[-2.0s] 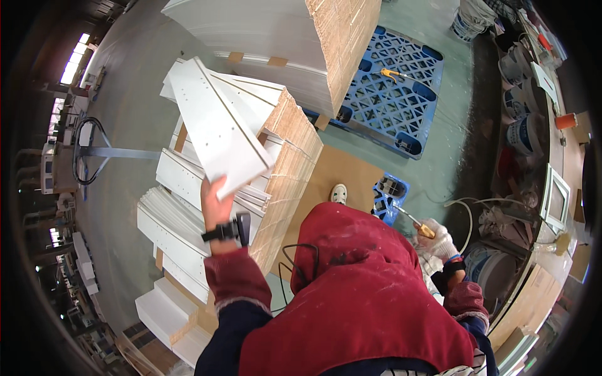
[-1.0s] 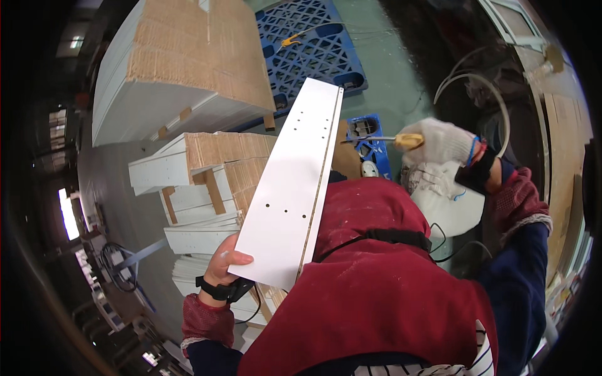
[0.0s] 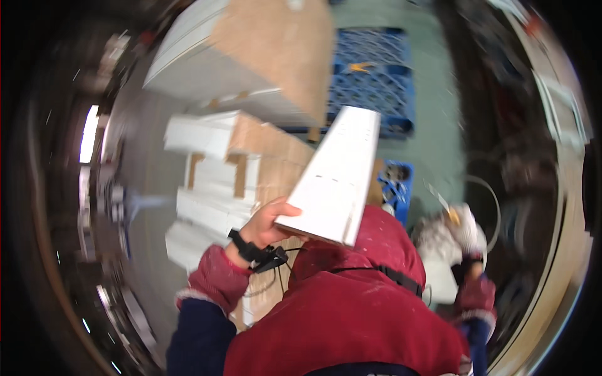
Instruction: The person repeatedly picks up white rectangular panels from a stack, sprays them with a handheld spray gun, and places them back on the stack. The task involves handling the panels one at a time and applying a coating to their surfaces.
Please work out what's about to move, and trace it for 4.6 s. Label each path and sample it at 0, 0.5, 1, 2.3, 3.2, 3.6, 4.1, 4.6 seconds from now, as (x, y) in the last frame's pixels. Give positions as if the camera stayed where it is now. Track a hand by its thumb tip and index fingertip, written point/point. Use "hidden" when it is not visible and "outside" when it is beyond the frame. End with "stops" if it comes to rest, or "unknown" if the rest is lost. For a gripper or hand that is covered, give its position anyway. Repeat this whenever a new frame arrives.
yellow-handled spray gun: (451, 213) (445, 208) (419, 184) (408, 195) (411, 221) (394, 188) (406, 127) (438, 194)
white drilled panel: (339, 169) (269, 199) (195, 247) (205, 270) (186, 256) stops
white drilled panel: (199, 133) (199, 133) (199, 133) (199, 133) (203, 137) (207, 158) (277, 165) (338, 190)
left hand: (296, 209)/(317, 203) (259, 271)/(276, 240) (232, 287)/(226, 277) (229, 294)/(224, 296) (221, 147)/(229, 150) (224, 193)/(225, 189) (256, 245)/(265, 231) (282, 234)/(290, 222)
right hand: (446, 220)/(451, 210) (440, 219)/(438, 212) (417, 199)/(416, 194) (405, 208)/(406, 203) (406, 232)/(409, 226) (394, 199)/(392, 187) (408, 137)/(406, 125) (436, 208)/(435, 193)

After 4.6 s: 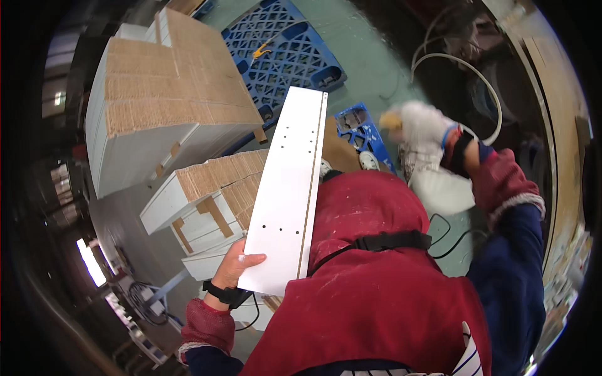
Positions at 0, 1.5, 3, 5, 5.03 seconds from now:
yellow-handled spray gun: (389, 121) (374, 136) (365, 134) (344, 145) (343, 145)
white drilled panel: (289, 183) (232, 186) (216, 276) (212, 267) (212, 267)
white drilled panel: (164, 205) (164, 205) (164, 205) (174, 211) (175, 212)
left hand: (264, 255)/(269, 237) (235, 243)/(245, 242) (246, 275)/(248, 272) (184, 211)/(193, 207) (184, 212)/(193, 208)
right hand: (396, 135)/(387, 121) (367, 150)/(366, 139) (367, 148)/(363, 140) (346, 158)/(344, 147) (344, 157)/(343, 147)

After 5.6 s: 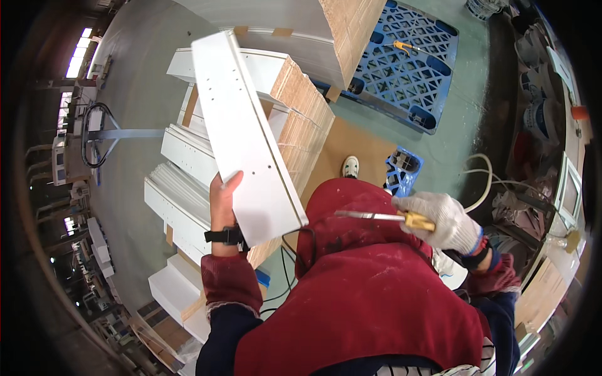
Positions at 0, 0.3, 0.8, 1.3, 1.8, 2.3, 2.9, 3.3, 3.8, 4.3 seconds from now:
yellow-handled spray gun: (412, 220) (463, 187) (502, 203) (455, 264) (457, 231) (452, 218) (436, 193) (428, 194) (424, 195) (425, 198)
white drilled panel: (243, 136) (331, 166) (410, 190) (452, 170) (397, 186) (290, 222) (184, 237) (188, 228) (187, 224) (187, 222)
left hand: (240, 171)/(243, 163) (290, 208)/(294, 191) (353, 203)/(352, 192) (403, 155)/(413, 162) (334, 186)/(350, 197) (251, 265)/(260, 244) (194, 251)/(198, 243) (200, 243)/(204, 240) (200, 241)/(203, 250) (199, 243)/(203, 251)
right hand: (408, 224)/(402, 202) (457, 199)/(458, 176) (488, 215)/(492, 204) (446, 266)/(453, 251) (454, 236)/(460, 224) (441, 223)/(443, 216) (428, 205)/(427, 195) (423, 206)/(422, 197) (417, 204)/(415, 197) (419, 208)/(417, 202)

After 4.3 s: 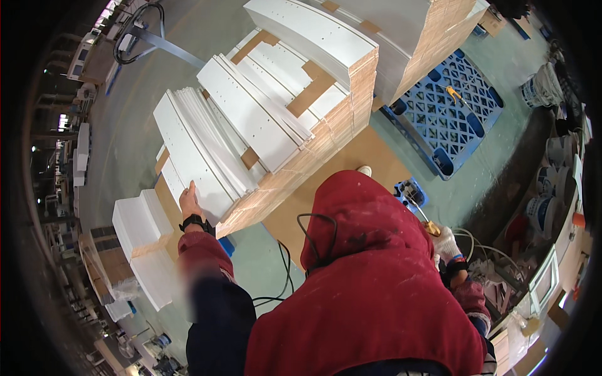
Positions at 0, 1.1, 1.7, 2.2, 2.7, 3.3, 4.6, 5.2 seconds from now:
yellow-handled spray gun: (430, 227) (425, 238) (431, 212) (428, 222) (426, 227) (443, 205) (473, 249) (457, 259)
white drilled panel: (191, 155) (188, 132) stops
white drilled panel: (312, 26) (312, 26) (312, 26) (312, 29) (297, 31) (322, 70) (421, 197) (436, 181)
left hand: (192, 183)/(193, 192) (338, 64)/(334, 76) (329, 69)/(324, 73) (340, 68)/(329, 74) (304, 52)/(307, 56) (292, 113)/(298, 104) (378, 210)/(376, 198) (402, 171)/(420, 189)
right hand: (422, 234)/(421, 228) (418, 243)/(420, 235) (424, 218)/(426, 212) (421, 227)/(423, 221) (418, 232)/(421, 225) (433, 216)/(435, 197) (466, 252)/(469, 247) (449, 260)/(451, 256)

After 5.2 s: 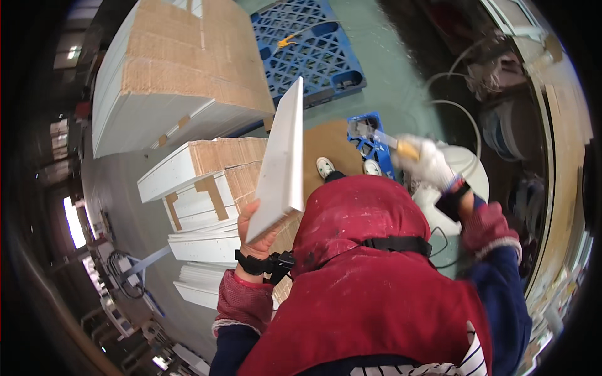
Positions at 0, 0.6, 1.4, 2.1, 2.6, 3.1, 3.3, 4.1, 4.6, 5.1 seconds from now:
yellow-handled spray gun: (403, 148) (423, 150) (373, 158) (353, 159) (369, 164) (360, 165) (354, 159) (316, 206) (382, 79) (412, 164)
white drilled panel: (281, 160) (241, 216) (202, 258) (199, 248) stops
white drilled panel: (167, 174) (167, 174) (167, 174) (167, 174) (158, 180) (161, 180) (160, 183) (178, 230) (256, 193) (296, 165)
left hand: (249, 200)/(273, 187) (218, 287)/(229, 258) (218, 268)/(220, 263) (225, 241)/(218, 248) (205, 163)/(208, 172) (192, 182)/(198, 180) (186, 180)/(192, 178) (218, 279)/(222, 259) (250, 267)/(262, 242) (258, 203)/(283, 192)
right hand: (395, 162)/(398, 151) (418, 161)/(417, 152) (372, 170)/(370, 161) (352, 171)/(352, 162) (368, 175)/(365, 164) (357, 179)/(356, 167) (354, 172)/(352, 159) (313, 212)/(296, 195) (382, 93)/(381, 81) (404, 183)/(402, 162)

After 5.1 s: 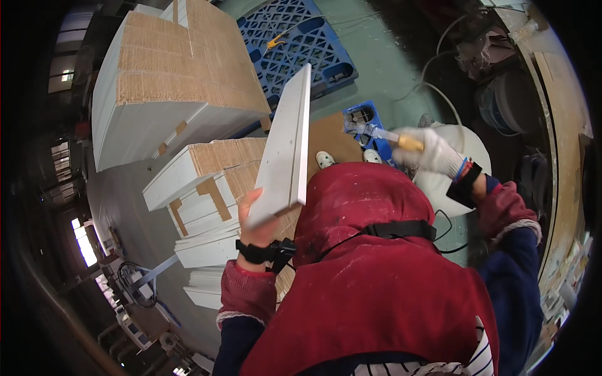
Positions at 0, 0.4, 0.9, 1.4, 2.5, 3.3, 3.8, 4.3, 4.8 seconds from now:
yellow-handled spray gun: (404, 141) (409, 131) (417, 132) (389, 138) (370, 133) (376, 154) (358, 148) (360, 153) (350, 140)
white drilled panel: (284, 150) (292, 145) (265, 179) (204, 236) (224, 248) (212, 251) stops
left hand: (254, 195)/(278, 182) (262, 182)/(286, 170) (235, 263)/(247, 231) (226, 266)/(223, 257) (246, 255)/(246, 255) (204, 167)/(214, 171) (210, 170)/(190, 178) (193, 184)/(192, 191) (182, 193)/(185, 189)
right hand: (399, 161)/(395, 141) (403, 141)/(401, 128) (414, 143)/(414, 137) (392, 149)/(385, 143) (376, 144)/(369, 136) (374, 165)/(372, 154) (360, 160)/(356, 148) (360, 164)/(357, 152) (352, 153)/(347, 140)

